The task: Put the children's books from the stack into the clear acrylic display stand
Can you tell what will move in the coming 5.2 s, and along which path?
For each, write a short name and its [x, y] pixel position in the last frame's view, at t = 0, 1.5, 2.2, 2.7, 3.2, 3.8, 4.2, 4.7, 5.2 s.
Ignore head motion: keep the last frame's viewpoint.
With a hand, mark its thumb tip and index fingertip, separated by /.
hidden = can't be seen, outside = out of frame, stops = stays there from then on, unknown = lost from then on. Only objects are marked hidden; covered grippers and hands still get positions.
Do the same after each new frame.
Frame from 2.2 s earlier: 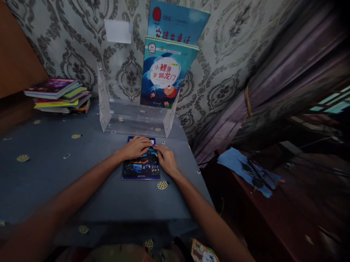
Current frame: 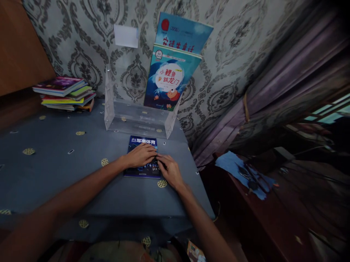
left hand: [154, 157]/[157, 157] [152, 154]/[156, 154] [150, 155]/[156, 155] [149, 157]/[156, 159] [152, 160]/[156, 164] [153, 162]/[154, 165] [151, 164]/[155, 167] stops
right hand: [158, 161]/[152, 158] [150, 172]/[150, 160] [152, 172]/[150, 163] [152, 172]/[151, 164] [155, 171]/[152, 168] [156, 170]/[153, 171] [157, 170]/[153, 172] [157, 169]/[155, 174] [157, 169]/[156, 175]

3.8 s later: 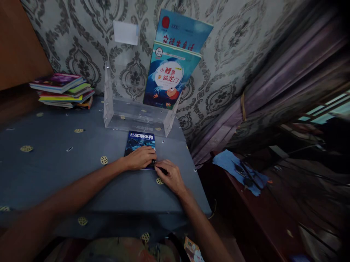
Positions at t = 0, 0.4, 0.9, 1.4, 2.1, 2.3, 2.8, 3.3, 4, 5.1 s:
right hand: [155, 167]/[152, 168] [155, 167]/[152, 169] [156, 166]/[154, 171] [156, 167]/[155, 172] [156, 166]/[158, 174] stops

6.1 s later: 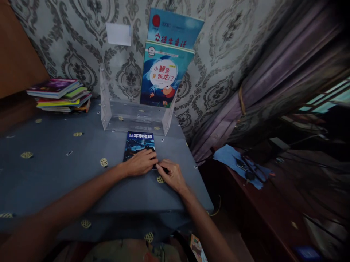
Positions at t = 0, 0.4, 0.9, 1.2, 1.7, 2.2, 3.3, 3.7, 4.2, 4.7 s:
dark blue book with white Chinese title: [139, 150] [141, 149] [140, 149] [141, 149] [141, 150] [140, 149] [134, 151] [135, 155] [131, 154] [130, 154]
left hand: [154, 164]/[153, 165] [155, 169]/[155, 163] [156, 169]/[158, 162] [149, 156]/[151, 150] [136, 143]/[134, 135] [133, 138]/[131, 130] [133, 137]/[133, 133] [140, 140]/[140, 138] [151, 150]/[147, 147] [151, 148]/[147, 149]
right hand: [157, 164]/[159, 174] [160, 156]/[160, 166] [153, 142]/[150, 138] [152, 142]/[149, 138] [150, 146]/[147, 142] [152, 145]/[149, 140] [150, 145]/[153, 149] [153, 140]/[153, 141] [155, 138]/[154, 142] [157, 138]/[156, 141]

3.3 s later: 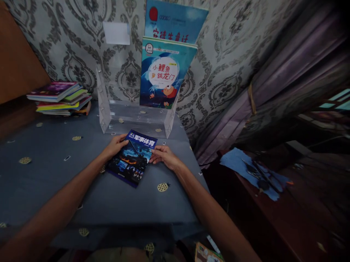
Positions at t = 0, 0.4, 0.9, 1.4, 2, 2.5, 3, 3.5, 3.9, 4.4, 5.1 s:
dark blue book with white Chinese title: [133, 156] [134, 160] [130, 159] [129, 159] [130, 159] [138, 157] [136, 157] [137, 157] [137, 158] [137, 159] [147, 146]
left hand: [132, 141]/[133, 136] [139, 144]/[140, 141] [151, 155]/[147, 152] [151, 152]/[147, 154] [149, 162]/[149, 156] [133, 182]/[140, 170] [134, 177]/[141, 170] [135, 182]/[140, 171] [130, 152]/[129, 141] [132, 142]/[131, 141] [134, 128]/[141, 136]
right hand: [149, 150]/[153, 153] [154, 144]/[153, 145] [155, 142]/[155, 146] [157, 141]/[157, 144] [153, 149]/[154, 144] [156, 142]/[156, 140] [149, 152]/[148, 148] [138, 173]/[143, 149] [138, 182]/[139, 152] [140, 176]/[140, 153] [166, 136]/[155, 137]

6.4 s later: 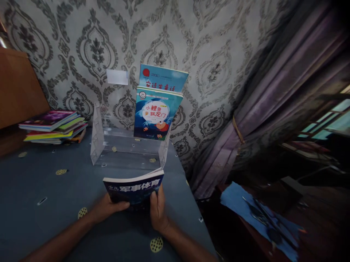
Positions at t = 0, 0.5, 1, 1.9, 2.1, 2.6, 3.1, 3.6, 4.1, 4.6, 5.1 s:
dark blue book with white Chinese title: [135, 194] [136, 191] [138, 186] [141, 168] [141, 166] [140, 162] [143, 152] [151, 141] [155, 132] [156, 132] [153, 135]
left hand: [130, 202]/[135, 184] [127, 197]/[132, 184] [126, 191]/[130, 183] [126, 172]/[131, 168] [129, 165]/[132, 162] [127, 165]/[128, 162] [129, 157]/[131, 154] [135, 144]/[138, 142] [139, 135]/[141, 131] [142, 136]/[146, 131] [139, 135]/[136, 129]
right hand: [151, 193]/[153, 177] [152, 189]/[152, 174] [154, 186]/[150, 177] [156, 175]/[150, 173] [157, 171]/[151, 167] unknown

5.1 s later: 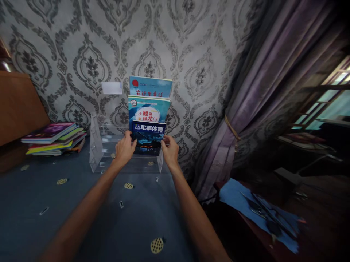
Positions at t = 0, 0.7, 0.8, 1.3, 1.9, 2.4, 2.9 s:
left hand: [134, 140]/[132, 134] [134, 144]/[136, 142] stops

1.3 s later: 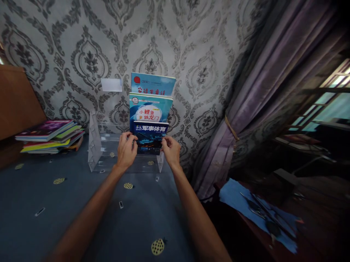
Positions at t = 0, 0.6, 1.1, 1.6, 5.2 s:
left hand: [134, 141]/[138, 140] [134, 141]/[139, 140] [135, 142]/[138, 137] [135, 142]/[137, 139] [73, 133]/[76, 125]
right hand: [163, 139]/[160, 140] [167, 135]/[169, 135] [165, 135]/[162, 136] [165, 136]/[162, 137] [103, 201]/[105, 206]

